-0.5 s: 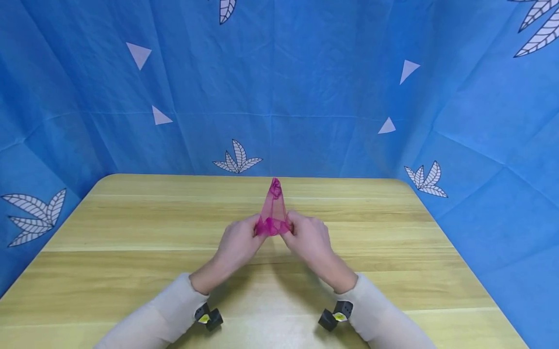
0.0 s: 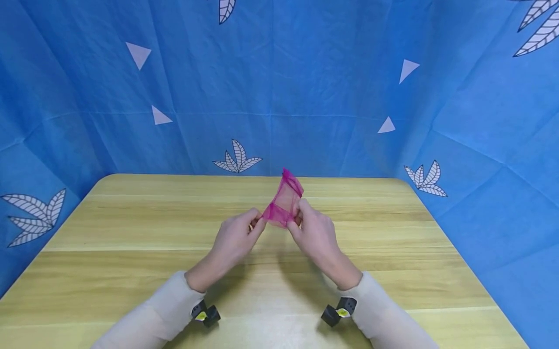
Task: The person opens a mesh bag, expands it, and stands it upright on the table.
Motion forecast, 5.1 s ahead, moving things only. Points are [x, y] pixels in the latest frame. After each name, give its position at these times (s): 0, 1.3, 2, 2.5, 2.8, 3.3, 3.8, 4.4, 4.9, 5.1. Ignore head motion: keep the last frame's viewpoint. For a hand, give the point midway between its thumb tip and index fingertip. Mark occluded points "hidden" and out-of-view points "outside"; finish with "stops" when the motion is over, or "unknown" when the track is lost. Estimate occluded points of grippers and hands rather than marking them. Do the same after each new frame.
pink mesh drawstring bag: [284, 202] [279, 205] [272, 212] [274, 217] [272, 213] [267, 210] [267, 203] [273, 220] [276, 235] [278, 236]
left hand: [267, 223] [277, 224] [263, 216] [268, 220] [268, 220] [258, 210] [250, 201] [260, 205] [266, 218] [268, 223]
right hand: [295, 219] [288, 214] [285, 217] [288, 218] [287, 212] [289, 205] [292, 212] [293, 212] [290, 223] [293, 224]

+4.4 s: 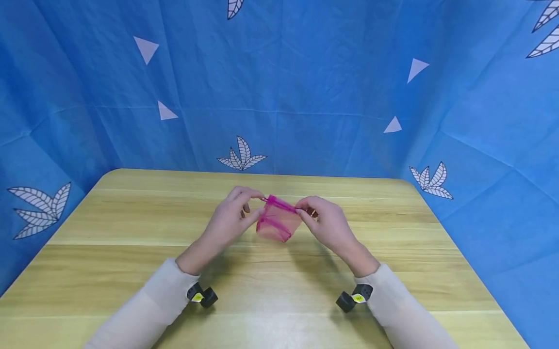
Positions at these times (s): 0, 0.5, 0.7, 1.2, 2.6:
pink mesh drawstring bag: [278, 219] [281, 234] [283, 235] [283, 240] [286, 239]
left hand: [265, 203] [271, 216] [273, 221] [280, 230] [286, 235]
right hand: [298, 211] [295, 222] [298, 223] [294, 227] [289, 215]

